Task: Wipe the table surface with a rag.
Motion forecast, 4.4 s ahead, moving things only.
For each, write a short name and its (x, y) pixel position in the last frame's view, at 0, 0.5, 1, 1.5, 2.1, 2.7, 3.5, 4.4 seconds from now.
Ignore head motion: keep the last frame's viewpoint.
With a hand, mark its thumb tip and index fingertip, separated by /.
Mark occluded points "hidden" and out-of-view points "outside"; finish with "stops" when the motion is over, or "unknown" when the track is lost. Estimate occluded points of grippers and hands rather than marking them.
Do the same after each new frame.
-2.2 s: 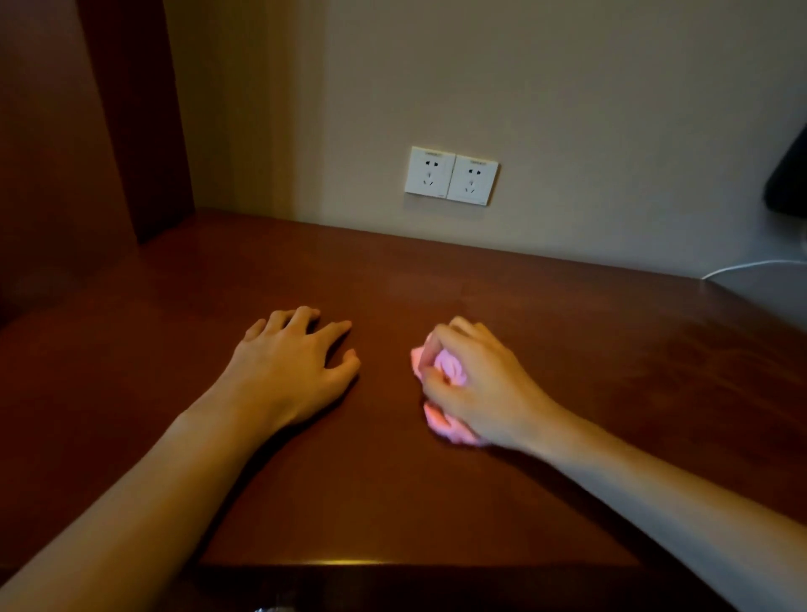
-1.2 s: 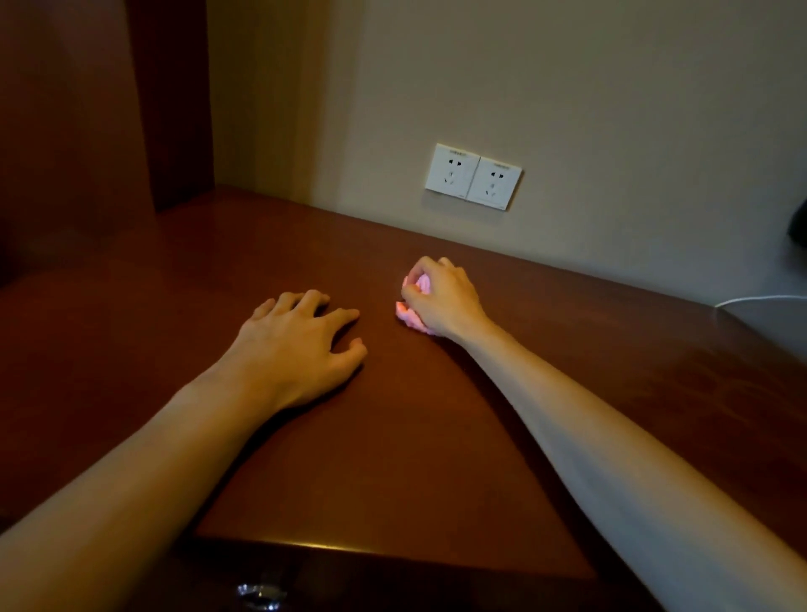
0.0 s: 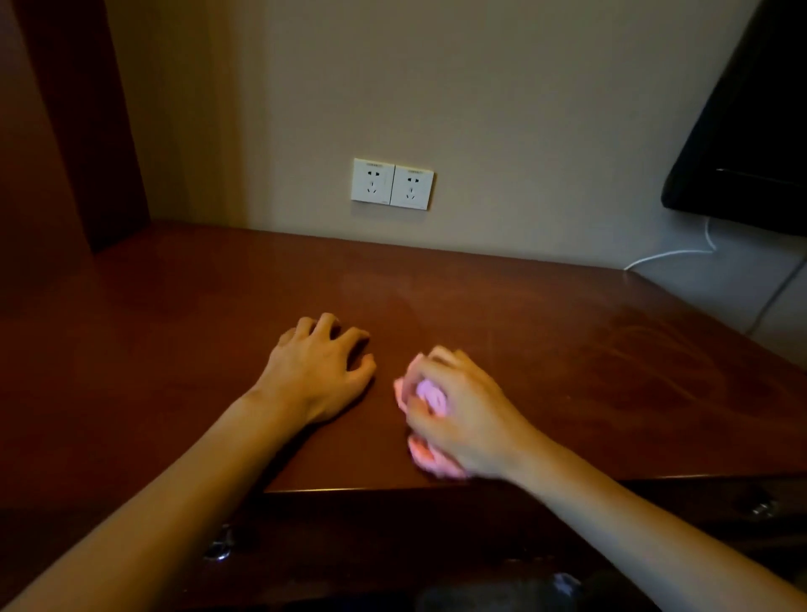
pink rag: (429, 421) (453, 423) (439, 422) (429, 382) (408, 316) (365, 280) (359, 274) (395, 344)
left hand: (376, 352)/(366, 328) (370, 353)/(366, 326) (369, 353)/(364, 327) (372, 355)/(366, 328) (348, 311)/(338, 290) (350, 308)/(339, 288) (350, 309)/(340, 287) (374, 320)/(357, 299)
right hand: (406, 398)/(410, 396) (429, 403)/(429, 403) (415, 403)/(417, 403) (412, 358)/(413, 359) (389, 306)/(395, 305) (354, 270)/(358, 270) (344, 269)/(349, 268) (380, 324)/(383, 323)

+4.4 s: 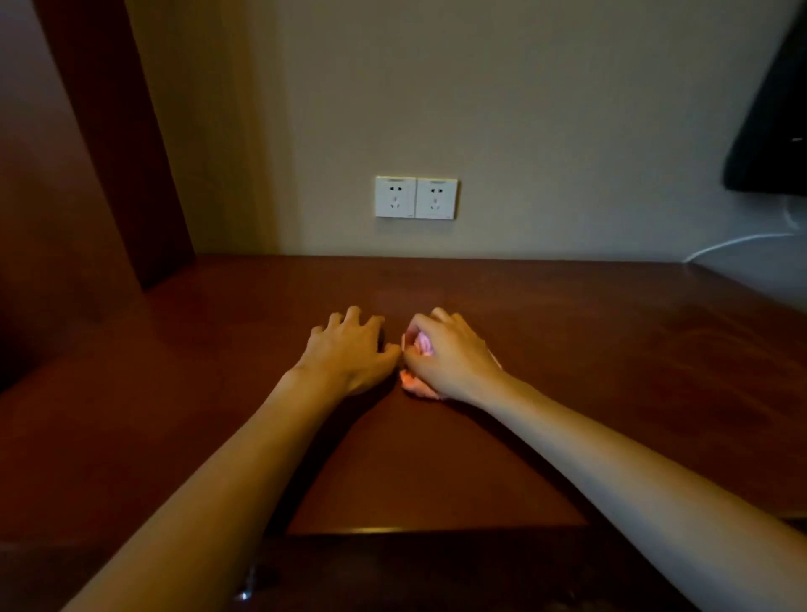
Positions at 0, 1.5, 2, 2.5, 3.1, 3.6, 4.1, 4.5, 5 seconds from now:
pink rag: (420, 366) (486, 411) (442, 297) (466, 347) (458, 305) (469, 336) (496, 368) (470, 299) (554, 455)
left hand: (396, 342)/(381, 320) (437, 372)/(424, 342) (438, 368)/(428, 337) (434, 370)/(426, 341) (431, 362)/(431, 324) (430, 362)/(426, 336) (430, 367)/(424, 339) (427, 360)/(425, 336) (427, 368)/(423, 342)
right hand: (402, 346)/(407, 344) (463, 387)/(465, 390) (432, 281)/(438, 281) (452, 333)/(455, 334) (446, 295)/(452, 295) (456, 321)/(460, 324) (477, 353)/(484, 353) (459, 282)/(471, 282) (525, 443)/(529, 441)

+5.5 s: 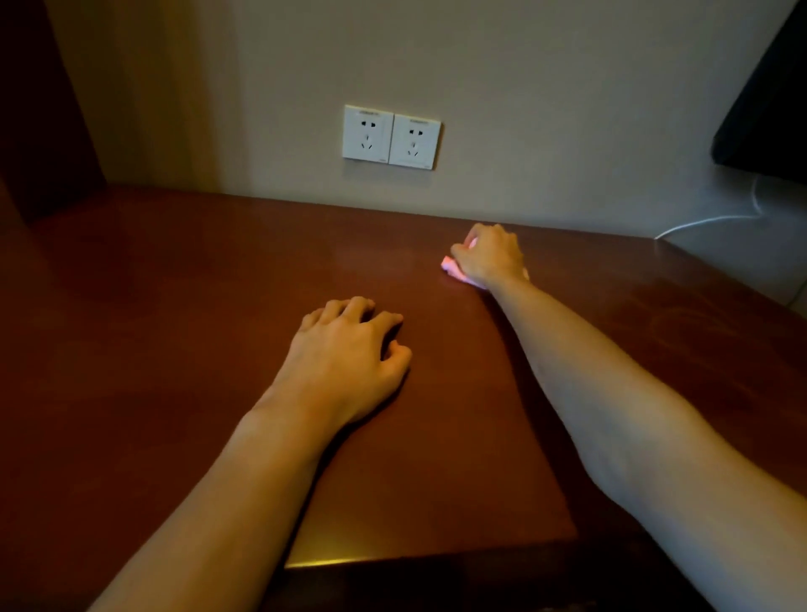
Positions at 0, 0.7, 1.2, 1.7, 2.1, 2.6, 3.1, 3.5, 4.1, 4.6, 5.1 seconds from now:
pink rag: (462, 269) (554, 436) (530, 356) (571, 399) (578, 383) (519, 306) (560, 373) (498, 265) (532, 348) (453, 238) (469, 261)
left hand: (403, 335)/(402, 303) (404, 341)/(401, 309) (403, 338)/(400, 307) (456, 350)/(450, 318) (533, 367)/(519, 322) (529, 365)/(516, 325) (528, 364)/(513, 324) (525, 360)/(514, 319) (511, 313)/(485, 302) (478, 295)/(468, 267) (475, 294)/(466, 271)
right hand: (452, 245)/(464, 246) (522, 432)/(524, 431) (503, 348)/(509, 348) (547, 364)/(549, 355) (562, 357)/(560, 351) (518, 288)/(528, 292) (548, 345)/(560, 352) (494, 246)/(509, 248) (521, 324)/(535, 330) (451, 224)/(463, 232) (465, 246)/(478, 252)

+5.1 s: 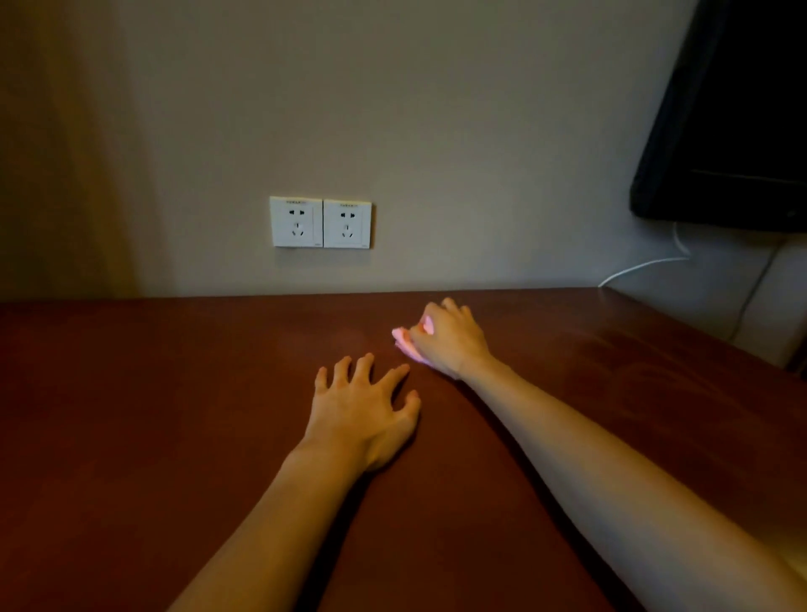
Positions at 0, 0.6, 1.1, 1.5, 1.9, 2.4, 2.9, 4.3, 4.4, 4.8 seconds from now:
pink rag: (415, 342) (422, 339) (412, 311) (468, 415) (433, 318) (431, 316) (489, 424) (491, 391) (474, 355) (446, 306)
right hand: (408, 328)/(424, 329) (410, 322)/(428, 330) (405, 297)/(428, 297) (452, 395)/(465, 399) (429, 304)/(449, 322) (420, 306)/(444, 311) (472, 393)/(479, 397) (473, 370)/(476, 374) (462, 336)/(471, 344) (442, 290)/(461, 295)

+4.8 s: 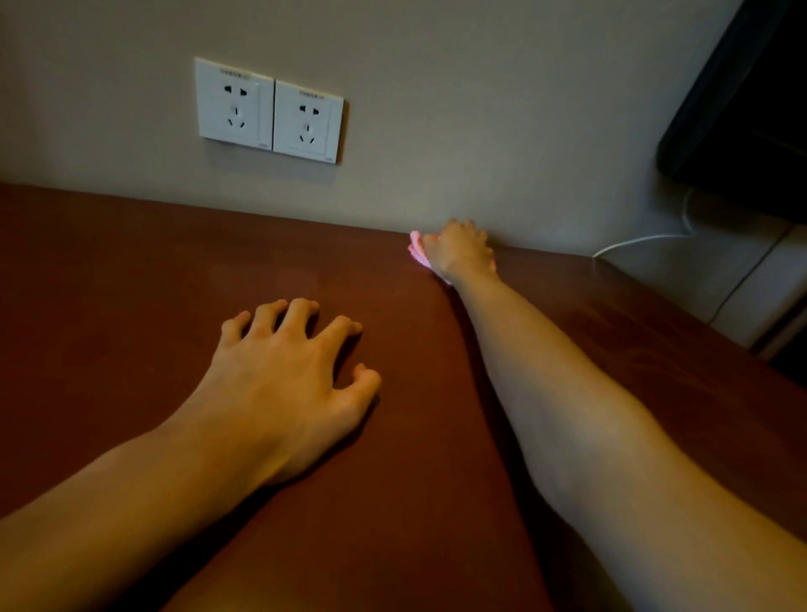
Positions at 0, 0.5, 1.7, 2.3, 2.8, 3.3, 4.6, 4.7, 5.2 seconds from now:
pink rag: (424, 254) (482, 449) (549, 551) (641, 546) (672, 607) (460, 266) (451, 261) (448, 255) (479, 337)
left hand: (380, 359)/(364, 309) (369, 389)/(340, 352) outside/(522, 546) outside/(489, 536) (478, 381)/(458, 332) (481, 372)/(463, 320) (479, 373)/(460, 322) (477, 374)/(458, 323) (478, 378)/(457, 335)
right hand: (421, 232)/(442, 242) (472, 420)/(485, 424) (509, 558)/(493, 535) (594, 531)/(608, 539) (620, 572)/(596, 546) (456, 246)/(463, 260) (444, 245)/(457, 245) (443, 238)/(458, 241) (466, 316)/(486, 320)

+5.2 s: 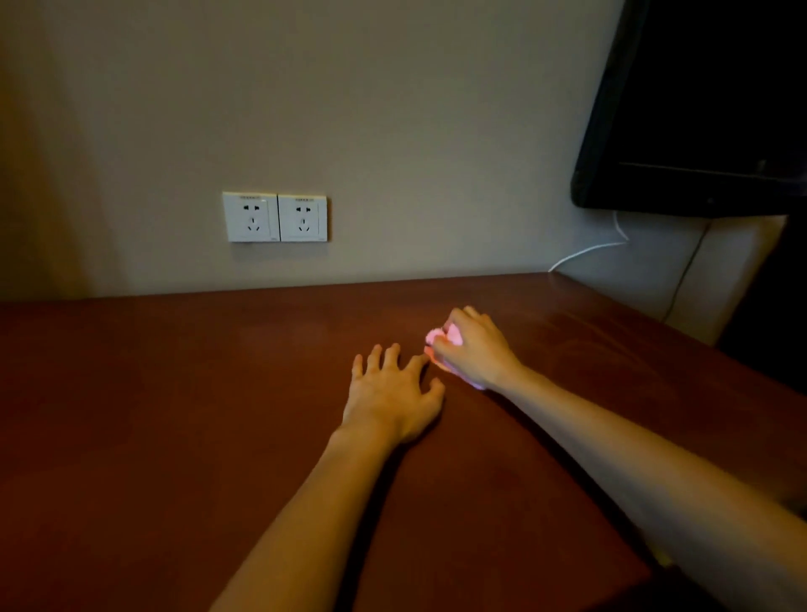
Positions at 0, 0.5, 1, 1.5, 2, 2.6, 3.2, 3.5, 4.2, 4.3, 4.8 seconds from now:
pink rag: (446, 351) (442, 349) (420, 291) (480, 410) (448, 322) (449, 332) (465, 349) (442, 306) (508, 446) (544, 510) (561, 494)
left hand: (440, 377)/(428, 352) (440, 375)/(427, 347) (436, 372)/(425, 346) (438, 376)/(426, 347) (439, 371)/(427, 343) (440, 373)/(426, 347) (438, 374)/(426, 347) (440, 375)/(427, 350) (461, 386)/(437, 362) (488, 419)/(463, 380) (495, 487)/(470, 428)
right hand: (434, 337)/(450, 338) (434, 331)/(446, 334) (413, 280)/(429, 278) (466, 389)/(480, 388) (442, 305)/(454, 306) (447, 313)/(458, 314) (456, 329)/(470, 332) (433, 295)/(450, 298) (494, 420)/(512, 423) (522, 475)/(540, 479) (543, 459)/(560, 466)

